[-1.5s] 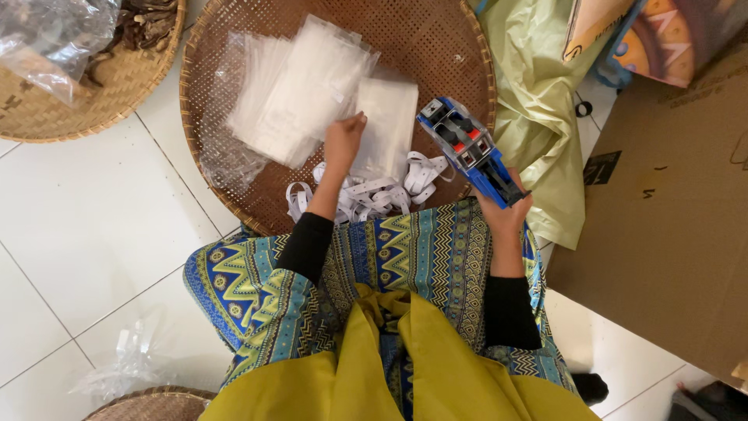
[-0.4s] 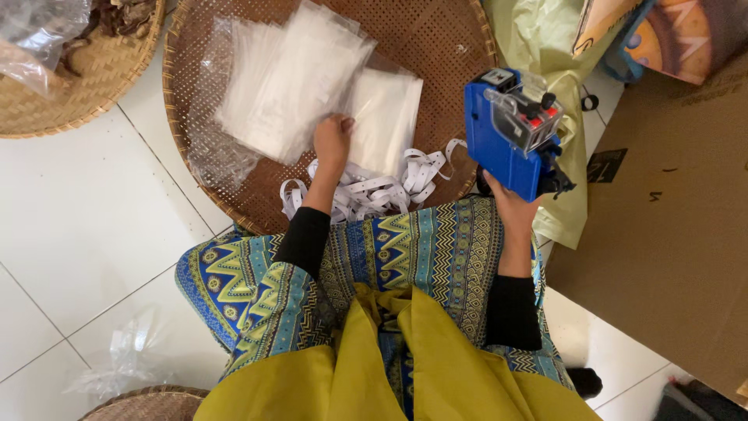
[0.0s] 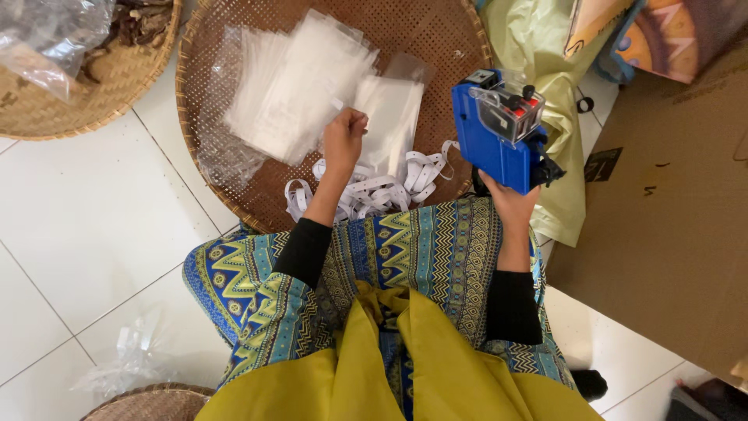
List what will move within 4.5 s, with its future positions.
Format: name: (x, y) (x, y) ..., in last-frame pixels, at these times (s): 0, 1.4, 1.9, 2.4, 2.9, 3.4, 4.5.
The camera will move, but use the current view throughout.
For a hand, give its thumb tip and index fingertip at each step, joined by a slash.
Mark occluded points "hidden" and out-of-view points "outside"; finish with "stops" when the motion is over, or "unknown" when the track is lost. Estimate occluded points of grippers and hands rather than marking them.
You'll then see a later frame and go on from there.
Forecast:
blue price label gun: (500, 131) (465, 147) (464, 147) (461, 145) (461, 154) (444, 163) (463, 156)
clear plastic bag: (388, 111) (316, 80) hidden hidden hidden hidden hidden
clear plastic bag: hidden hidden hidden (379, 121) (392, 102) (393, 83) (342, 82)
left hand: (363, 118)/(362, 118) (288, 84)/(282, 77) (377, 140)/(346, 112) (356, 125)/(350, 128) (366, 127)/(372, 119) (358, 121)/(371, 136) (395, 119)/(386, 88)
right hand: (482, 171)/(505, 156) (469, 177)/(488, 164) (468, 177)/(486, 164) (465, 177)/(485, 161) (459, 186)/(475, 170) (460, 186)/(475, 170) (472, 183)/(489, 168)

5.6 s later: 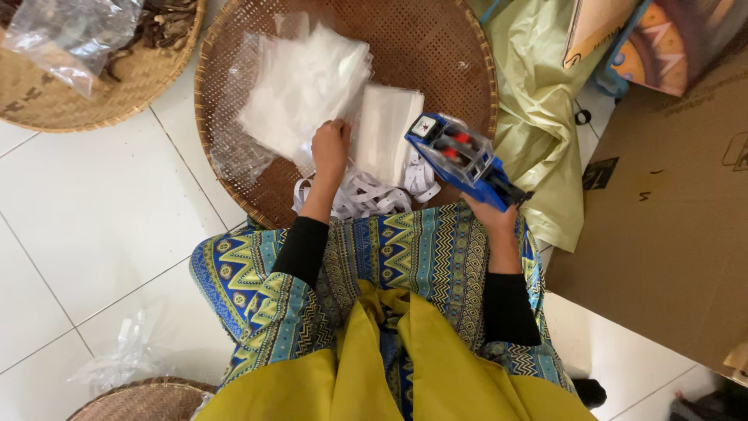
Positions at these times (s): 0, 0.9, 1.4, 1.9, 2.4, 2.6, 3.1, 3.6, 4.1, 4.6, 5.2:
blue price label gun: (463, 159) (440, 171) (459, 158) (469, 157) (481, 164) (501, 171) (475, 180) (454, 182) (467, 179) (492, 171) (473, 165)
clear plastic bag: hidden (388, 108) (397, 134) (395, 134) (319, 110) hidden hidden hidden hidden hidden hidden
clear plastic bag: hidden hidden hidden hidden hidden hidden (395, 118) (429, 110) (360, 96) hidden hidden
left hand: (350, 121)/(345, 125) (361, 127)/(361, 131) (385, 144)/(380, 145) (383, 132)/(384, 125) (347, 126)/(335, 112) (400, 147)/(364, 126) (371, 128)/(369, 123) (391, 150)/(400, 142) (333, 126)/(344, 124) (391, 133)/(364, 123) (371, 136)/(357, 135)
right hand: (456, 187)/(468, 169) (466, 193)/(476, 174) (471, 185)/(488, 173) (476, 182)/(494, 172) (477, 190)/(489, 169) (480, 193)/(501, 170) (477, 199)/(490, 183) (472, 195)/(480, 186) (468, 198)/(482, 180) (476, 195)/(494, 171) (488, 193)/(493, 172)

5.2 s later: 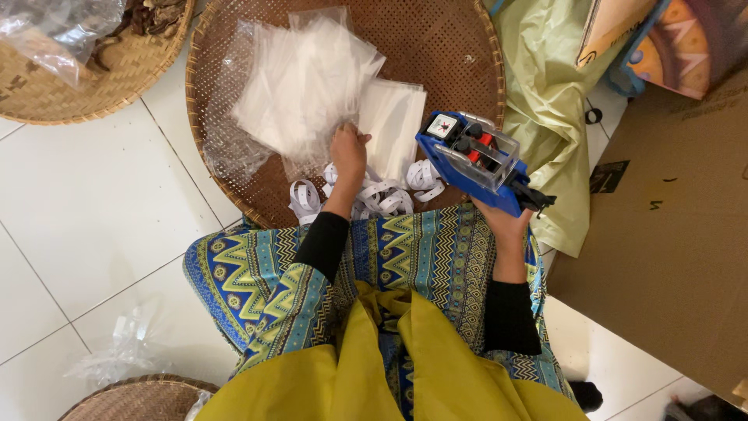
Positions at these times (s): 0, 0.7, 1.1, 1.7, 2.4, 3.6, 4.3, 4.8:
blue price label gun: (477, 160) (542, 170) (531, 170) (503, 236) (482, 219) (504, 133) (508, 136) (513, 133)
clear plastic bag: (389, 126) (450, 145) (446, 136) (435, 143) (413, 138) (398, 120) stops
left hand: (373, 128)/(358, 127) (423, 171)/(419, 133) (412, 166)/(427, 145) (406, 166)/(415, 148) (400, 131)/(406, 114) (440, 188)/(434, 170) (445, 195)/(441, 199) (437, 161)/(450, 182)
right hand: (491, 189)/(497, 168) (488, 215)/(499, 174) (480, 215)/(497, 175) (483, 220)/(509, 184) (473, 199)/(500, 173) (466, 182)/(472, 175) (471, 187)/(482, 169) (468, 185)/(478, 172)

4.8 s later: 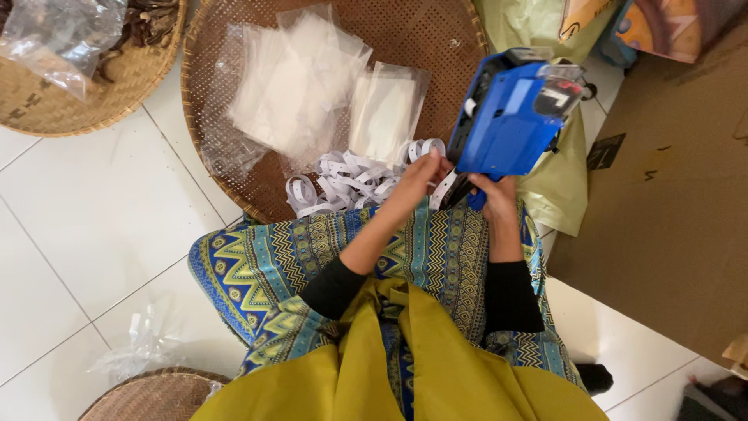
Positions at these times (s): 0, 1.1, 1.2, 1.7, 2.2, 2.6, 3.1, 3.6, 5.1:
blue price label gun: (512, 117) (461, 148) (479, 141) (529, 114) (548, 105) (533, 99) (524, 97) (523, 94) (512, 99)
tangle of white label backing strip: (355, 180) (355, 180) (355, 180) (363, 181) (363, 182) (359, 178) (371, 171) (297, 146) (308, 168)
left hand: (434, 150)/(450, 171) (367, 178)/(361, 167) (397, 202)/(380, 164) (419, 236)/(409, 239) (326, 274)/(328, 270) (340, 197)/(319, 174) (353, 182)/(352, 164) (261, 141)/(251, 134) (319, 185)/(306, 166)
right hand: (470, 173)/(479, 160) (451, 194)/(462, 170) (456, 193)/(469, 168) (487, 163)/(494, 150) (504, 153)/(508, 141) (494, 149)/(496, 139) (487, 149)/(492, 140) (488, 148)/(493, 139) (480, 153)/(491, 145)

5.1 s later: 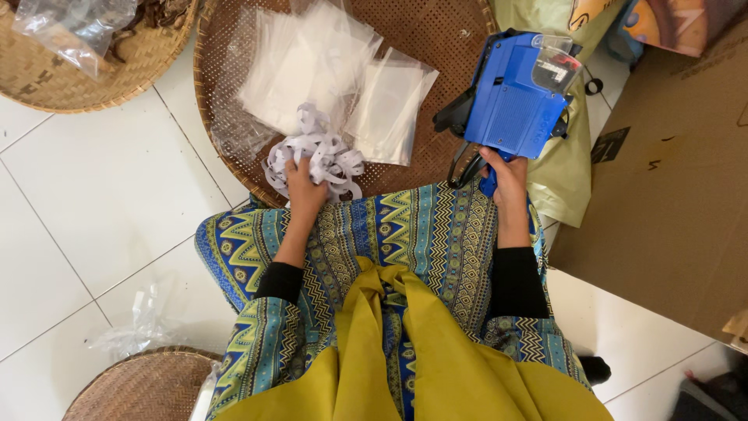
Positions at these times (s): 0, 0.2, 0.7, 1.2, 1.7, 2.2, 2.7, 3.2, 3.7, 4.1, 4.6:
blue price label gun: (518, 96) (515, 95) (513, 95) (508, 94) (505, 95) (505, 95) (494, 90) (480, 91) (498, 85) (486, 89) (416, 109)
tangle of white label backing strip: (313, 158) (315, 158) (315, 155) (295, 151) (325, 143) (303, 143) (393, 146) (597, 112) (588, 116) stops
left hand: (323, 176)/(310, 156) (334, 179)/(316, 153) (319, 171)/(309, 148) (290, 162)/(277, 141) (348, 155)/(324, 133) (312, 154)/(280, 129) (388, 160)/(351, 129) (591, 117)/(632, 57) (366, 171)/(358, 158) (360, 227)/(358, 206) (362, 189)/(329, 175)
right hand: (484, 149)/(495, 141) (482, 149)/(493, 142) (482, 149)/(493, 141) (479, 148)/(490, 140) (476, 150)/(489, 143) (475, 148)/(488, 142) (464, 140)/(478, 133) (457, 134)/(470, 126) (470, 138)/(481, 132) (464, 139)/(477, 138) (416, 162)/(428, 155)

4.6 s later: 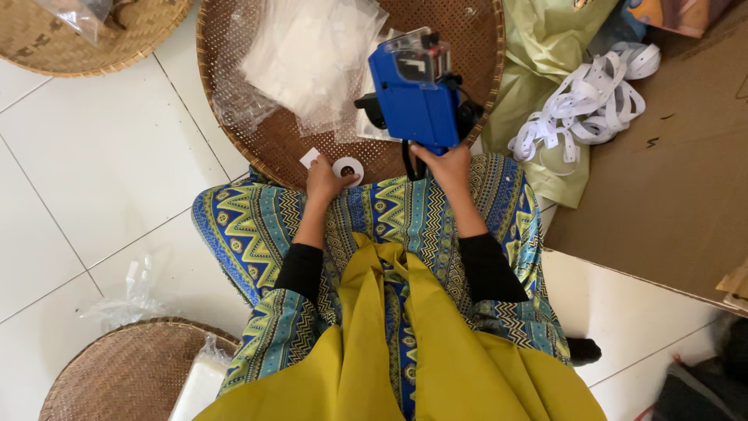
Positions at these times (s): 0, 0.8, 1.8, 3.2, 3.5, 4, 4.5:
blue price label gun: (417, 94) (400, 95) (377, 115) (361, 111) stops
white label roll: (347, 172) (375, 190) (381, 137) (398, 142) (393, 145) (391, 147) (385, 146)
left hand: (360, 175)/(328, 160) (376, 160)/(383, 163) (365, 125)/(371, 111) (391, 121)/(404, 113) (385, 127)/(397, 120) (382, 133)/(394, 123) (376, 130)/(388, 124)
right hand: (416, 147)/(428, 141) (403, 138)/(419, 128) (397, 148)/(405, 145) (422, 165)/(441, 131) (420, 169)/(439, 132) (417, 167)/(435, 137) (412, 168)/(423, 149)

